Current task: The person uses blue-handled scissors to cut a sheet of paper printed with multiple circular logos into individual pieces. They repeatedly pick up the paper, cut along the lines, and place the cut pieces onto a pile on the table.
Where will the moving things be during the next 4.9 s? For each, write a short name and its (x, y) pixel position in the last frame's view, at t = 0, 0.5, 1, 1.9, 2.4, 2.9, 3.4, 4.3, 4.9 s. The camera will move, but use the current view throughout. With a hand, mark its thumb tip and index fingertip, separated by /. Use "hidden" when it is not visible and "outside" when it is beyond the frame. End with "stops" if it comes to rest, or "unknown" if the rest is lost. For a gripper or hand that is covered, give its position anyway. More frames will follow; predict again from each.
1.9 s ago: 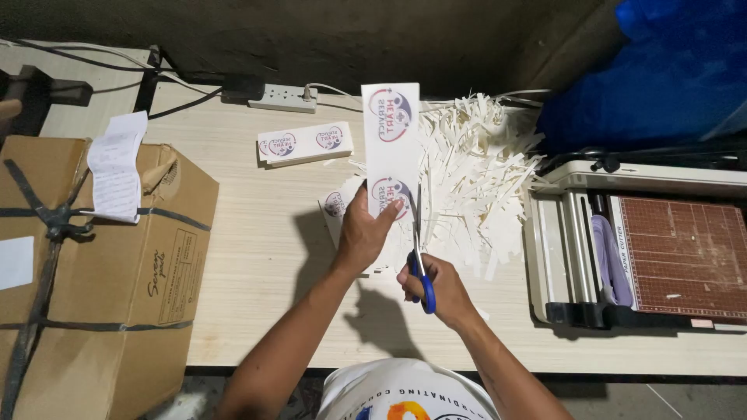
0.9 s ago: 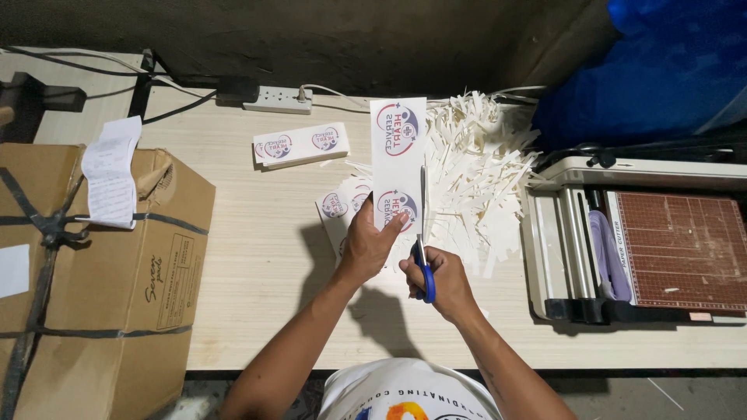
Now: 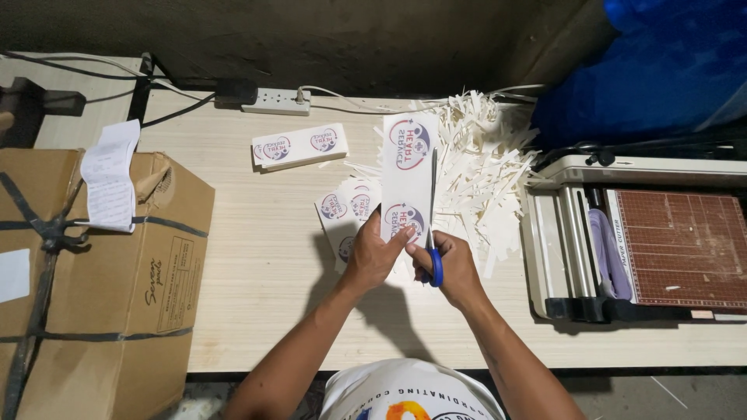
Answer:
blue-handled scissors: (432, 231) (438, 224) (448, 217) (492, 224) (462, 225) (459, 241) (385, 168) (349, 123) (439, 254)
paper strip with two logos: (409, 180) (414, 190) (425, 201) (419, 236) (338, 170) (299, 126) (292, 131) (287, 116) (296, 128)
left hand: (412, 229)/(406, 213) (414, 237)/(410, 221) (422, 248)/(418, 230) (371, 246)/(369, 235) (308, 195)/(305, 188) (271, 145)/(267, 142) (256, 148)/(237, 149) (273, 149)/(250, 144) (335, 228)/(299, 216)
right hand: (408, 245)/(414, 255) (414, 235)/(414, 242) (424, 231)/(423, 234) (465, 242)/(471, 240) (442, 239)/(442, 243) (445, 249)/(449, 255) (375, 185)/(381, 183) (342, 141)/(347, 140) (428, 270)/(430, 262)

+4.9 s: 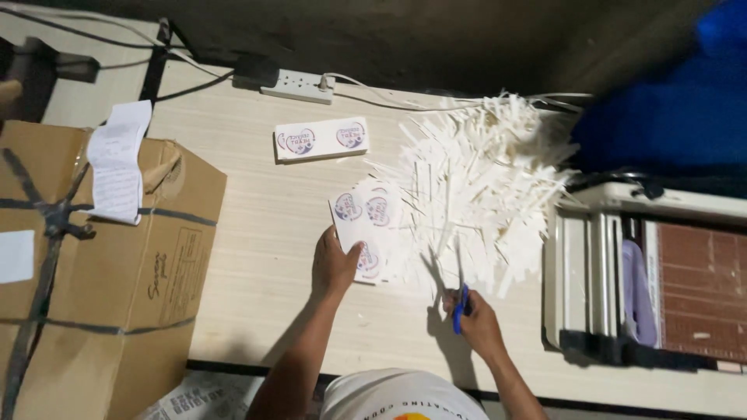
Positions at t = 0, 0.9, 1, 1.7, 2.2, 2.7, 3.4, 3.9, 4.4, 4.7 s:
blue-handled scissors: (461, 289) (475, 316) (486, 307) (478, 321) (497, 299) (480, 318) (471, 312) (473, 309) (488, 304) (485, 299)
paper strip with two logos: (356, 233) (390, 250) (396, 254) (402, 283) (417, 270) (388, 226) (395, 228) (395, 230) (409, 242) (408, 237)
left hand: (362, 244)/(329, 225) (398, 284)/(385, 264) (407, 288)/(391, 271) (435, 329)/(432, 313) (459, 317)/(459, 303) (461, 262)/(457, 242) (469, 261)/(465, 248) (472, 258)/(468, 245) (482, 276)/(478, 264) (477, 271)/(472, 263)
right hand: (447, 304)/(451, 296) (456, 327)/(454, 318) (467, 318)/(457, 310) (446, 333)/(449, 326) (467, 313)/(472, 314) (452, 341)/(455, 328) (446, 335)/(449, 333) (448, 326)/(453, 334) (462, 323)/(462, 326) (459, 316)/(463, 324)

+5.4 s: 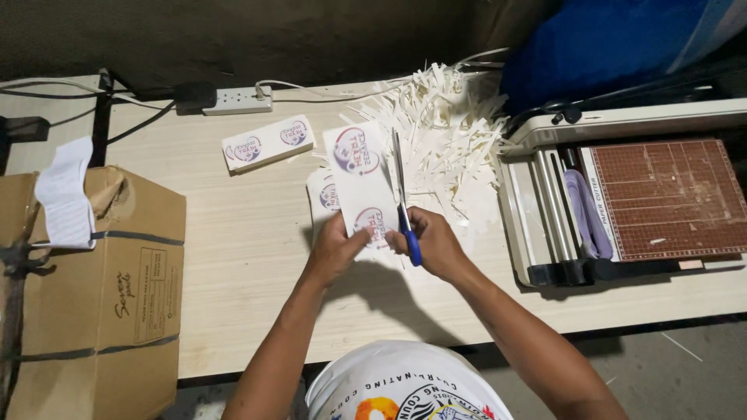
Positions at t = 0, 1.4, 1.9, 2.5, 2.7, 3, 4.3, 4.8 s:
blue-handled scissors: (404, 208) (385, 256) (386, 253) (388, 243) (389, 242) (390, 231) (394, 206) (398, 200)
paper strip with two logos: (363, 188) (322, 152) (330, 156) (340, 162) (341, 162) (349, 168) (359, 177) (367, 185)
left hand: (372, 234)/(373, 222) (347, 199)/(337, 182) (352, 201)/(342, 181) (360, 208)/(352, 188) (361, 209)/(351, 189) (366, 214)/(354, 193) (370, 223)/(366, 204) (377, 231)/(369, 208)
right hand: (387, 234)/(392, 233) (375, 283)/(377, 284) (371, 279)/(378, 283) (371, 264)/(380, 272) (371, 263)/(380, 270) (372, 253)/(379, 260) (370, 226)/(374, 232) (376, 218)/(377, 223)

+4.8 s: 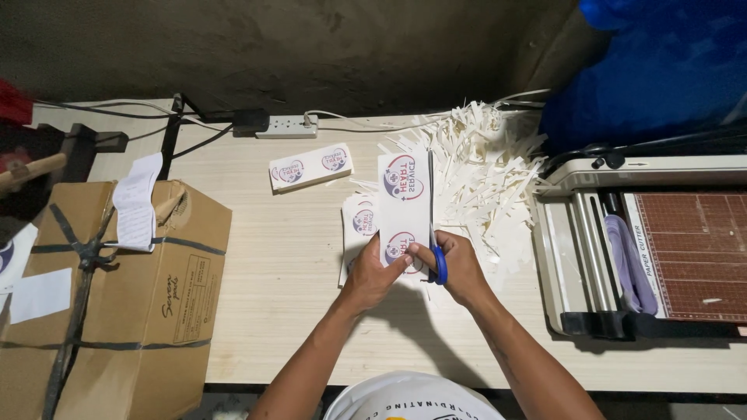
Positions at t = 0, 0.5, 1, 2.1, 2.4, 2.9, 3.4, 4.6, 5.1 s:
blue-handled scissors: (434, 230) (491, 193) (455, 216) (415, 270) (416, 271) (420, 260) (428, 257) (458, 223) (430, 262)
paper strip with two logos: (405, 212) (422, 243) (380, 237) (342, 218) (343, 218) (352, 225) (349, 225) (384, 231) (309, 162)
left hand: (411, 257)/(406, 234) (399, 277)/(393, 240) (414, 260)/(407, 240) (390, 219)/(388, 214) (392, 219)/(389, 215) (398, 228)/(395, 225) (396, 233)/(393, 228) (348, 244)/(346, 234) (284, 178)/(280, 175)
right hand: (411, 245)/(412, 250) (458, 211)/(462, 207) (427, 238)/(430, 239) (397, 291)/(402, 296) (398, 290)/(406, 298) (401, 283)/(409, 289) (408, 277)/(414, 283) (431, 239)/(437, 237) (416, 277)/(432, 283)

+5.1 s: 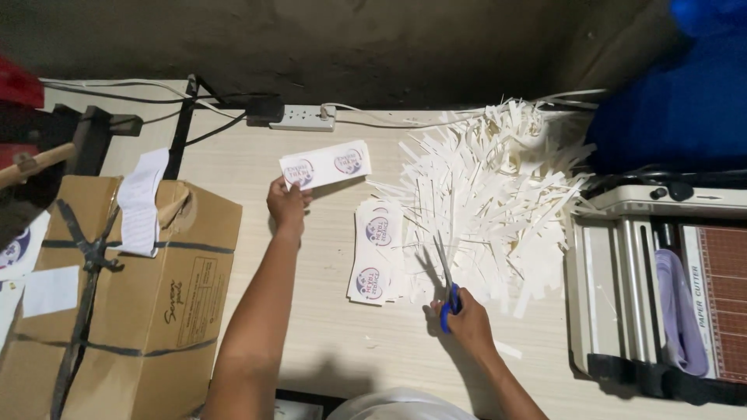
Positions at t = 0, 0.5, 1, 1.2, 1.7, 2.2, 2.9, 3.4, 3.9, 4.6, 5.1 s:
blue-handled scissors: (449, 287) (453, 284) (449, 284) (447, 283) (446, 283) (454, 273) (420, 321) (420, 315) stops
paper strip with two logos: (373, 255) (373, 255) (375, 254) (372, 249) (371, 233) (375, 246) (342, 233) (344, 233) (345, 235) stops
left hand: (298, 183)/(294, 178) (301, 183)/(279, 176) (373, 271)/(354, 258) (365, 266)/(353, 260) (358, 260)/(353, 252) (388, 286)/(387, 271) (385, 266)/(385, 253) (392, 267)/(391, 258) (392, 269)/(393, 257) (394, 273)/(392, 261) (394, 278)/(394, 264)
right hand: (433, 302)/(449, 309) (441, 300)/(450, 305) (435, 302)/(450, 308) (434, 303)/(448, 308) (430, 303)/(449, 309) (426, 291)/(431, 285) (399, 345)/(405, 336) (399, 338)/(405, 337) (404, 335)/(408, 341) (402, 346)/(407, 343) (406, 342)/(410, 335)

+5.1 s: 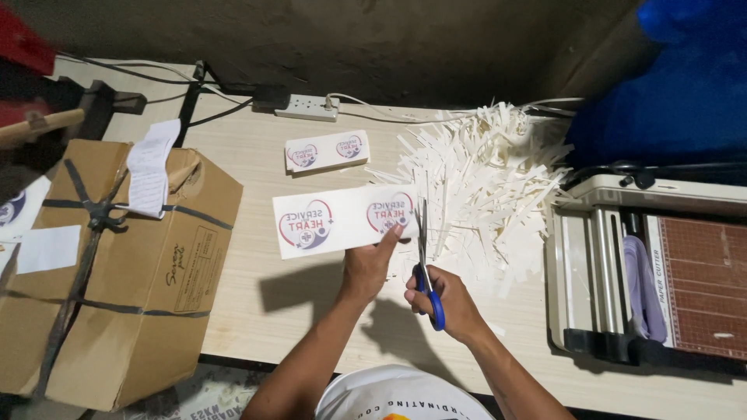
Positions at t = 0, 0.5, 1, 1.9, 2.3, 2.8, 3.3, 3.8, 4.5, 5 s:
blue-handled scissors: (425, 270) (430, 259) (478, 233) (492, 230) (466, 231) (429, 262) (419, 268) (420, 265) (423, 259) (425, 254)
paper strip with two logos: (345, 218) (359, 226) (377, 219) (383, 210) (398, 203) (368, 166) (377, 155) (380, 154) (394, 172) (396, 177)
left hand: (399, 227)/(399, 218) (410, 239)/(410, 234) (414, 251)/(412, 244) (411, 251)/(410, 232) (411, 252)/(412, 246) (393, 221)/(389, 216) (396, 214)/(393, 207) (398, 213)/(394, 206) (407, 229)/(400, 217) (408, 234)/(400, 217)
right hand: (407, 293)/(410, 289) (410, 279)/(414, 285) (456, 248)/(450, 240) (464, 232)/(473, 219) (436, 254)/(442, 252) (408, 287)/(413, 279) (401, 290)/(407, 291) (405, 288)/(408, 293) (404, 277)/(409, 283) (405, 275)/(413, 282)

